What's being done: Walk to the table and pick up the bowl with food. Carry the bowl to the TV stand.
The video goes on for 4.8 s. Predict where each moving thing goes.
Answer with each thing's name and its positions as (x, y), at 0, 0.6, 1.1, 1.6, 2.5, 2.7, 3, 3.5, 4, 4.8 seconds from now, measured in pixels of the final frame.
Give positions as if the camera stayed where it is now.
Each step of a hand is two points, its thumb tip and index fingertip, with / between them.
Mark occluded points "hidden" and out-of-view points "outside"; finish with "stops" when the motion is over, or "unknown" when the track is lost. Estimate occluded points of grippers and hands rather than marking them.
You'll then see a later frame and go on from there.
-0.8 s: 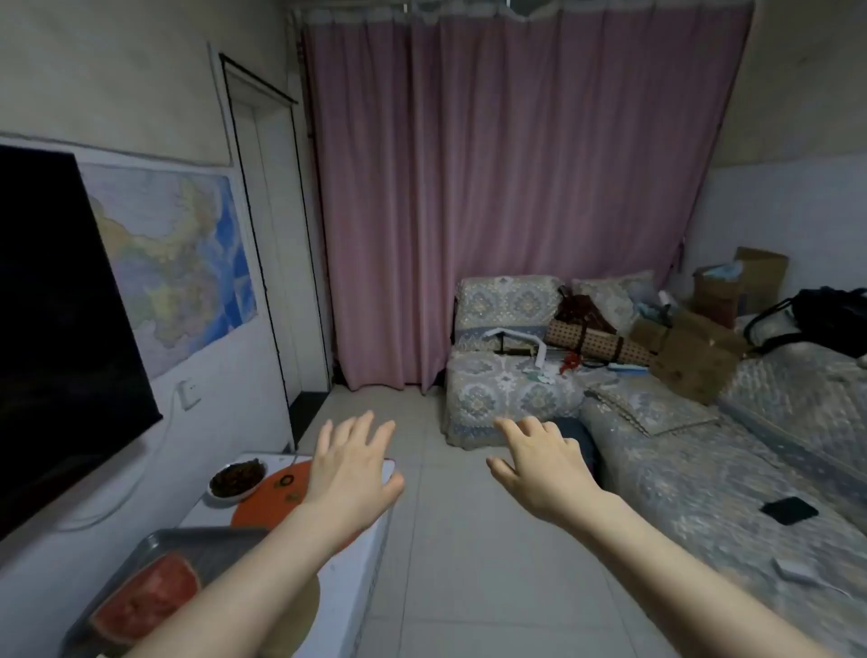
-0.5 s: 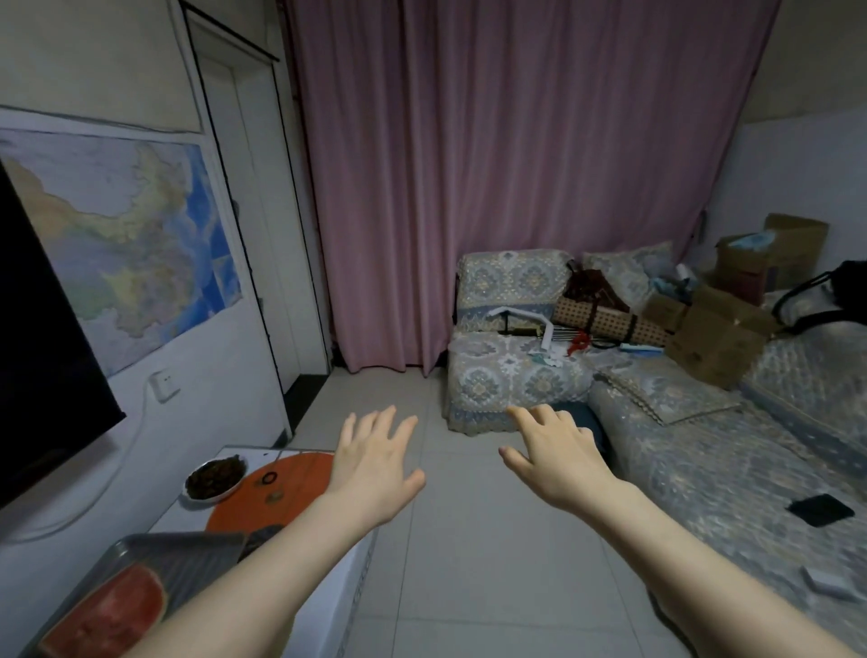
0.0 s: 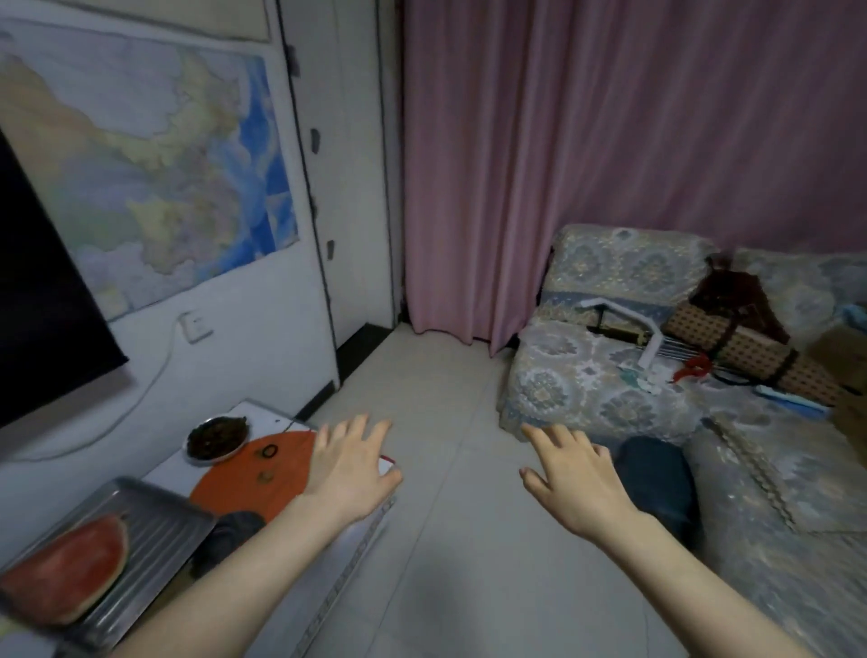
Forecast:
blue-rimmed white bowl of dark stir-fried food: (217, 440) (217, 440) (217, 440) (217, 440) (217, 440) (217, 440) (217, 438) (220, 426) (221, 370) (328, 302)
left hand: (399, 460)/(389, 412) (410, 318)/(396, 297) (363, 309)/(340, 300) (292, 329)/(266, 333) (269, 396)/(252, 414) (256, 422)/(243, 442) (256, 430)/(230, 460) (242, 416)/(228, 446) (247, 357)/(228, 381) (357, 296)/(344, 302)
right hand: (519, 461)/(525, 418) (464, 309)/(463, 292) (398, 286)/(387, 277) (314, 306)/(297, 304) (210, 383)/(189, 396) (211, 409)/(185, 423) (223, 416)/(182, 437) (230, 407)/(189, 428) (230, 358)/(191, 369) (327, 299)/(296, 291)

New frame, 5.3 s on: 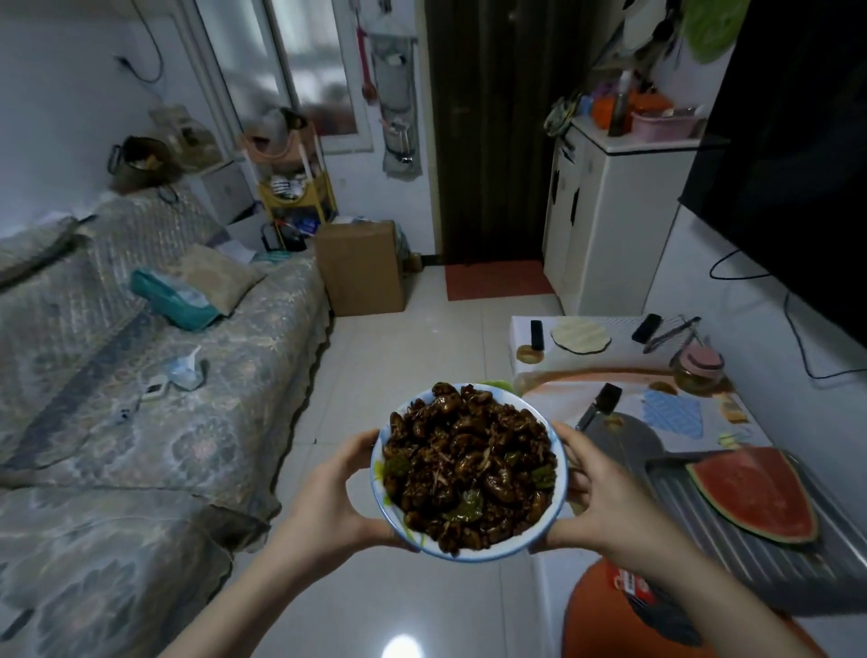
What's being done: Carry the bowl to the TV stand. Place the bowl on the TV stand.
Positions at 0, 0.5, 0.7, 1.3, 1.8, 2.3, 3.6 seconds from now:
blue-rimmed white bowl of dark stir-fried food: (469, 471) (389, 266) (391, 235) (444, 190) (493, 168) (521, 166) (600, 279)
left hand: (430, 553)/(405, 430) (358, 295)/(363, 249) (359, 254)/(375, 221) (416, 196)/(437, 174) (473, 173)/(493, 159) (508, 170)/(535, 159) (603, 283)/(625, 283)
right hand: (521, 554)/(524, 424) (405, 309)/(422, 245) (396, 268)/(421, 219) (443, 219)/(469, 192) (484, 187)/(513, 167) (498, 179)/(531, 180) (585, 267)/(586, 286)

